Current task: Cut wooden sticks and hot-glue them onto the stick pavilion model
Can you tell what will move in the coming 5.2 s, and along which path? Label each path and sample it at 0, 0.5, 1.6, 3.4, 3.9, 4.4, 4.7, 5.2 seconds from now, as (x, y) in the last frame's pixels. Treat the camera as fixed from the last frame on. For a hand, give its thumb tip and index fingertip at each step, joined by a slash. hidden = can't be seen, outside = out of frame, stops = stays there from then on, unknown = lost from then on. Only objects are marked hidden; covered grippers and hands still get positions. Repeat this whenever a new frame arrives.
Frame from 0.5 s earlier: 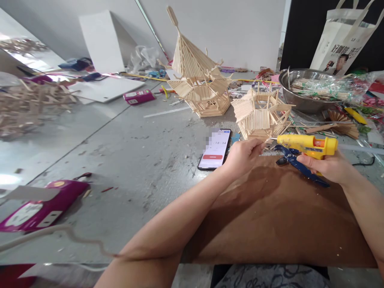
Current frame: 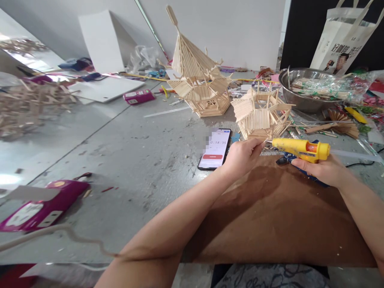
yellow hot glue gun: (306, 150) (314, 140) (271, 116) hidden hidden (312, 133) stops
thin wooden stick: (268, 142) (264, 139) (244, 128) stops
left hand: (263, 145)/(262, 152) (261, 144)/(260, 151) (241, 132)/(243, 141) (242, 127)/(245, 139) stops
right hand: (293, 163)/(290, 155) (300, 152)/(306, 156) (261, 132)/(269, 131) unknown

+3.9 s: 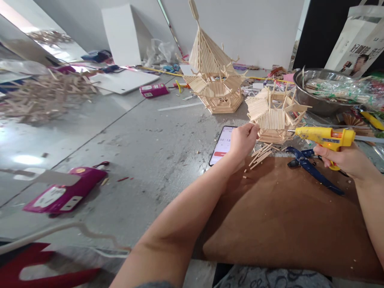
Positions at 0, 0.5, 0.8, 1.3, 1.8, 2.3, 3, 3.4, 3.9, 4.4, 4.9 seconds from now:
yellow hot glue gun: hidden (329, 138) (330, 137) (330, 137) (308, 135) (290, 128) (288, 127) (288, 127) (291, 125) (309, 123) (309, 124)
left hand: (257, 125)/(258, 138) (257, 125)/(258, 138) (256, 126)/(258, 139) (256, 128)/(258, 140) (256, 128)/(258, 138) (255, 128)/(259, 134) (256, 129)/(259, 136) (256, 130)/(259, 137) (255, 130)/(256, 135) (250, 136)/(257, 128) (252, 134)/(254, 125)

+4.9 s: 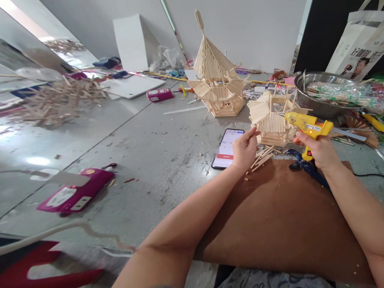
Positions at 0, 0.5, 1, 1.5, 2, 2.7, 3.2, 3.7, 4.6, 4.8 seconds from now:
yellow hot glue gun: (310, 127) (307, 128) (307, 127) (307, 128) (308, 129) (330, 124) (353, 118) outside (382, 156) outside
left hand: (253, 136)/(256, 128) (256, 139)/(259, 128) (257, 137)/(259, 128) (257, 132)/(258, 131) (258, 132)/(259, 132) (258, 133)/(258, 136) (263, 136)/(255, 150) (276, 159)/(274, 161) (266, 158)/(261, 160) (264, 159)/(259, 161)
right hand: (298, 133)/(298, 134) (294, 132)/(291, 134) (293, 133)/(291, 134) (294, 132)/(293, 134) (293, 132)/(292, 133) (309, 129)/(308, 128) (320, 124)/(318, 124) (358, 137)/(353, 138) (359, 143)/(355, 146) (364, 142)/(359, 145)

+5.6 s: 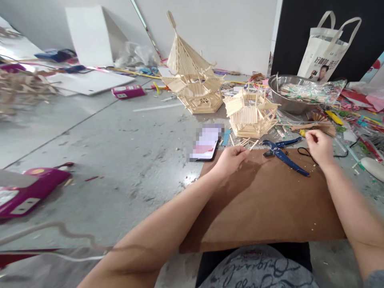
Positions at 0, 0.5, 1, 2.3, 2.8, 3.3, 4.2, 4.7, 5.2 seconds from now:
short wooden stick: (253, 146) (268, 171) (265, 164) (258, 170) stops
longer wooden stick: hidden hidden hidden hidden (254, 154) (242, 140) (257, 133) (250, 124) (249, 123)
left hand: (250, 152)/(247, 158) (268, 175)/(265, 182) (262, 168)/(260, 175) (232, 156)/(235, 158) (246, 158)/(246, 160) (240, 150)/(240, 151) (259, 143)/(259, 141) (255, 132)/(253, 135) (252, 130)/(252, 133)
right hand: (306, 136)/(304, 136) (266, 163)/(267, 164) (265, 165)/(264, 161) (264, 164)/(262, 164) (250, 117)/(248, 116) (253, 132)/(252, 135) (259, 165)/(262, 169) (261, 119)/(258, 117) (259, 133)/(259, 138)

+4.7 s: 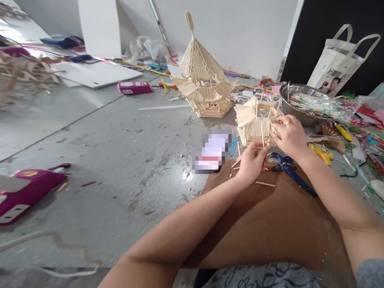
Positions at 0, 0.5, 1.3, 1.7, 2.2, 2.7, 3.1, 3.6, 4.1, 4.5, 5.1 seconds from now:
longer wooden stick: (263, 138) (263, 137) (269, 136) (267, 136) (266, 136) (265, 136) (265, 136) (266, 136) (266, 136) (280, 146) (289, 157)
left hand: (268, 147)/(265, 148) (265, 144)/(264, 146) (270, 145)/(270, 147) (270, 145)/(270, 141) (267, 146)/(268, 141) (268, 145)/(268, 142) (268, 144)/(269, 142) (267, 144)/(268, 142) (267, 146)/(268, 142) (277, 158)/(281, 150) (282, 163)/(283, 168)
right hand: (274, 132)/(271, 129) (271, 147)/(270, 152) (279, 139)/(277, 131) (271, 137)/(269, 128) (268, 139)/(268, 128) (269, 139)/(268, 128) (268, 140)/(268, 128) (269, 140)/(267, 127) (278, 137)/(274, 129) (277, 151)/(277, 150) (288, 160)/(287, 160)

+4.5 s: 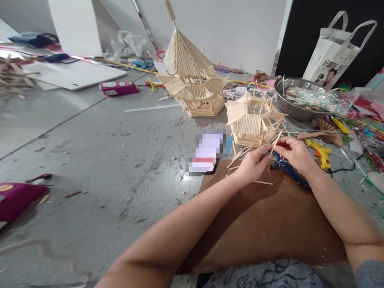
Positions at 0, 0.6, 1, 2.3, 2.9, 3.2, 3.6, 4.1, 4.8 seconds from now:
blue cutting pliers: (287, 166) (287, 166) (284, 161) (295, 140) (294, 143) (282, 152) (278, 155) stops
longer wooden stick: (275, 144) (285, 155) (274, 145) (281, 152) (273, 140) (274, 141) stops
left hand: (273, 156)/(277, 148) (278, 161)/(279, 167) (268, 151)/(269, 155) (279, 159)/(277, 163) (269, 146)/(268, 153) (268, 147)/(268, 154) (266, 152)/(265, 161) stops
right hand: (273, 149)/(273, 149) (284, 158)/(283, 158) (290, 175)/(295, 174) (293, 148)/(292, 147) (288, 158)/(289, 148) (285, 163)/(283, 149) (283, 166)/(280, 151) (283, 167)/(280, 153) (282, 168)/(280, 162)

